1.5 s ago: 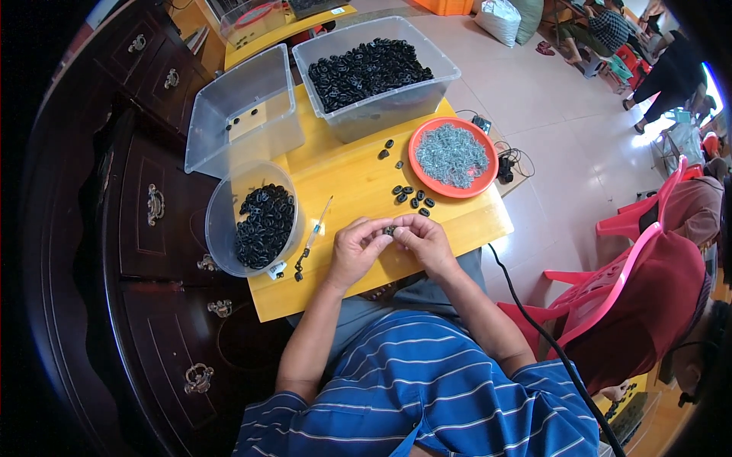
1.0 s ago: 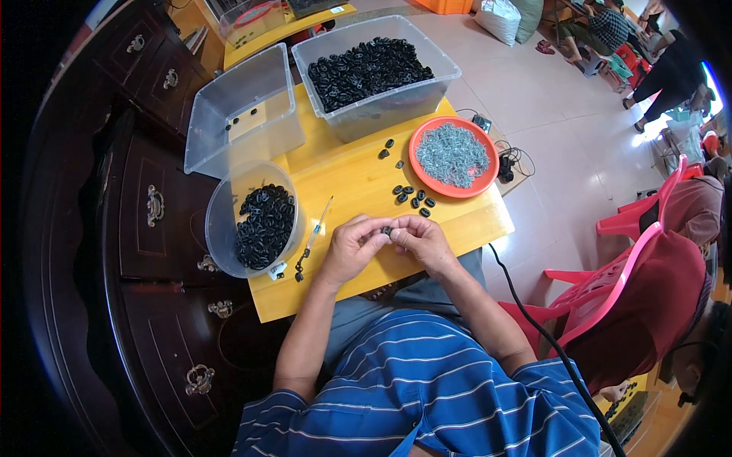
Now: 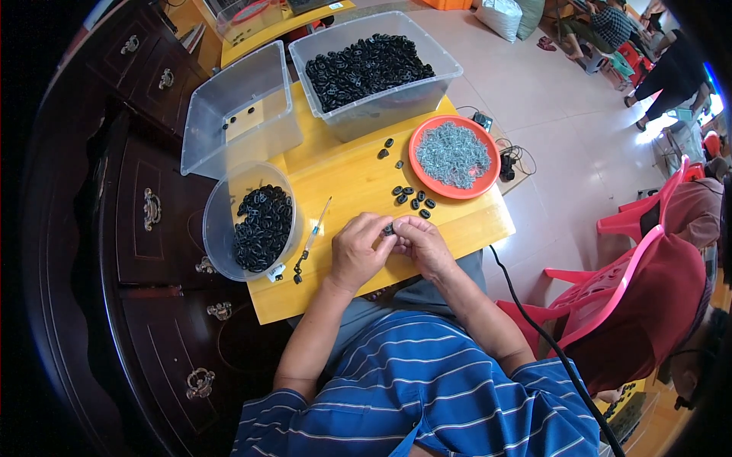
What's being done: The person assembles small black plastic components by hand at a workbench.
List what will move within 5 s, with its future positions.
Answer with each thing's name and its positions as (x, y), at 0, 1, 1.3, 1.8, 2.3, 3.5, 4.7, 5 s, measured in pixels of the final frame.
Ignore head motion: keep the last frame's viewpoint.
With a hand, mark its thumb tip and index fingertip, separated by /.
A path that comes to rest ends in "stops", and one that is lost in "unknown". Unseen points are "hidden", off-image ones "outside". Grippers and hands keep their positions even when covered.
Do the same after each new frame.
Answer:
small flat black plastic insert: (399, 165) (399, 165) (399, 165) (399, 165) (399, 165) hidden hidden (418, 220)
left hand: (391, 236)/(390, 220) (391, 234)/(390, 220) (393, 235)/(392, 221) (333, 202)/(334, 199) (371, 179)/(369, 167) (391, 220)/(387, 221) (404, 222)/(404, 221) (410, 222)/(411, 219)
right hand: (398, 223)/(393, 228) (400, 222)/(395, 228) (400, 220)/(394, 226) (395, 232)/(391, 239) (389, 231)/(385, 237) (399, 216)/(388, 228) (411, 214)/(405, 221) (414, 215)/(410, 218)

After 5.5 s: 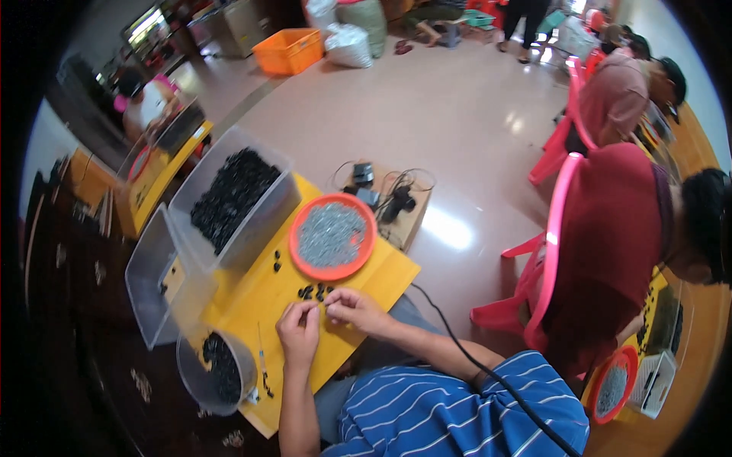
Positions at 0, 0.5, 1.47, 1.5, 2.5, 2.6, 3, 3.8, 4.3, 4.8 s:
left hand: (314, 308)/(313, 306) (322, 270)/(320, 267) (342, 264)/(339, 262) (343, 264)/(340, 262) (334, 255)/(332, 253) (334, 255)/(334, 252) (331, 263)/(336, 259) (328, 263)/(330, 262) (317, 272)/(320, 271) (313, 309)/(317, 306)

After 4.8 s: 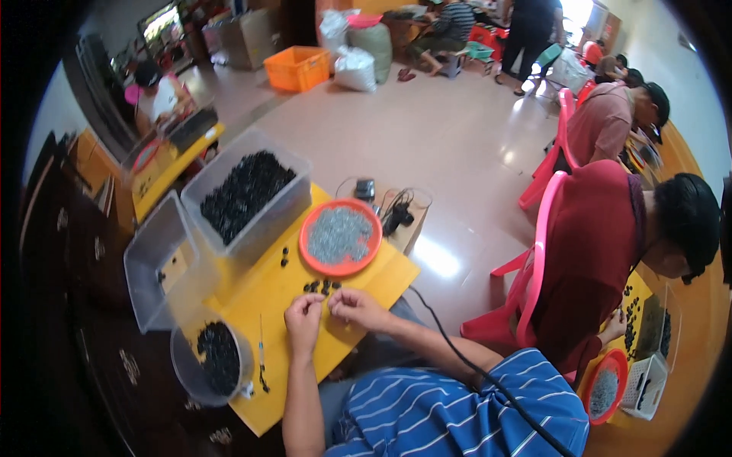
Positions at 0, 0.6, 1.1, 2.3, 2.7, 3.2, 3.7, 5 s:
black oval plastic shell: (307, 288) (307, 288) (307, 288) (307, 288) (307, 288) (308, 283) hidden (316, 321)
left hand: (317, 303)/(321, 300) (323, 310)/(320, 300) (326, 312)/(321, 300) (326, 314)/(322, 304) (302, 299)/(297, 288) (311, 283)/(304, 279) (308, 311)/(305, 305) (322, 326)/(312, 316)

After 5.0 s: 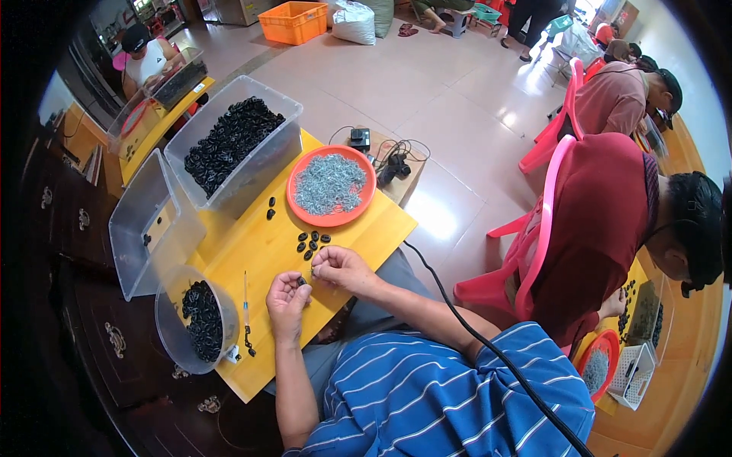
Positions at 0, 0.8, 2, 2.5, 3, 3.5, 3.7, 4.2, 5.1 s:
left hand: (308, 286)/(298, 275) (314, 282)/(305, 269) (316, 283)/(308, 269) (319, 283)/(313, 270) (316, 288)/(313, 272) (316, 280)/(308, 264) stops

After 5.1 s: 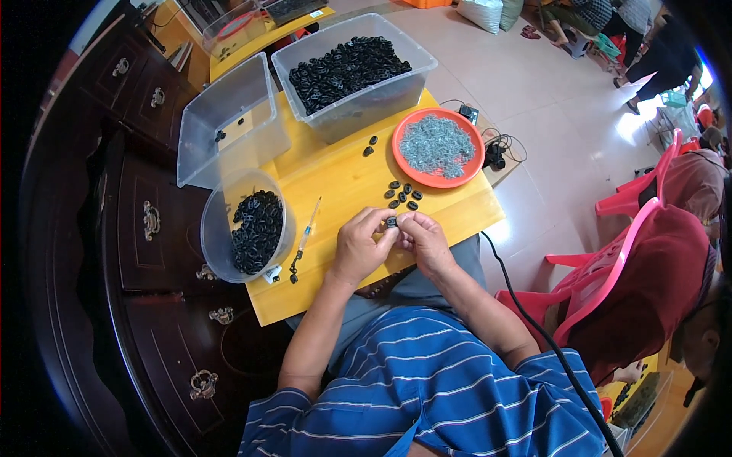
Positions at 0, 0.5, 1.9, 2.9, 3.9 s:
left hand: (393, 230)/(392, 214) (393, 230)/(392, 216) (253, 142)/(236, 118) (365, 171)/(365, 169) (371, 163)/(368, 159)
right hand: (401, 218)/(397, 224) (401, 219)/(397, 225) (398, 221)/(400, 218) (397, 227)/(397, 223) (394, 231)/(393, 229)

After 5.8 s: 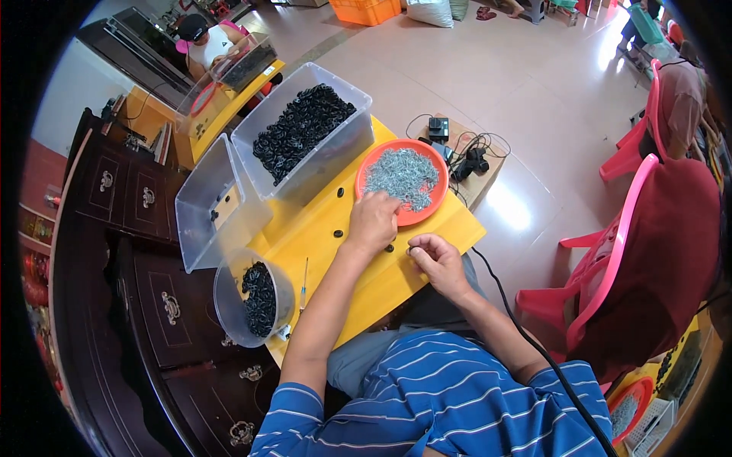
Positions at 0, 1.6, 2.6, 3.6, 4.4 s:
small flat black plastic insert: (411, 248) (410, 248) (388, 267) stops
left hand: (391, 212)/(396, 213) (392, 226)/(387, 223) (380, 272)/(377, 258) (377, 271)/(372, 257) (380, 270)/(378, 261)
right hand: (414, 251)/(411, 246) (415, 250)/(411, 245) (392, 266)/(390, 263) stops

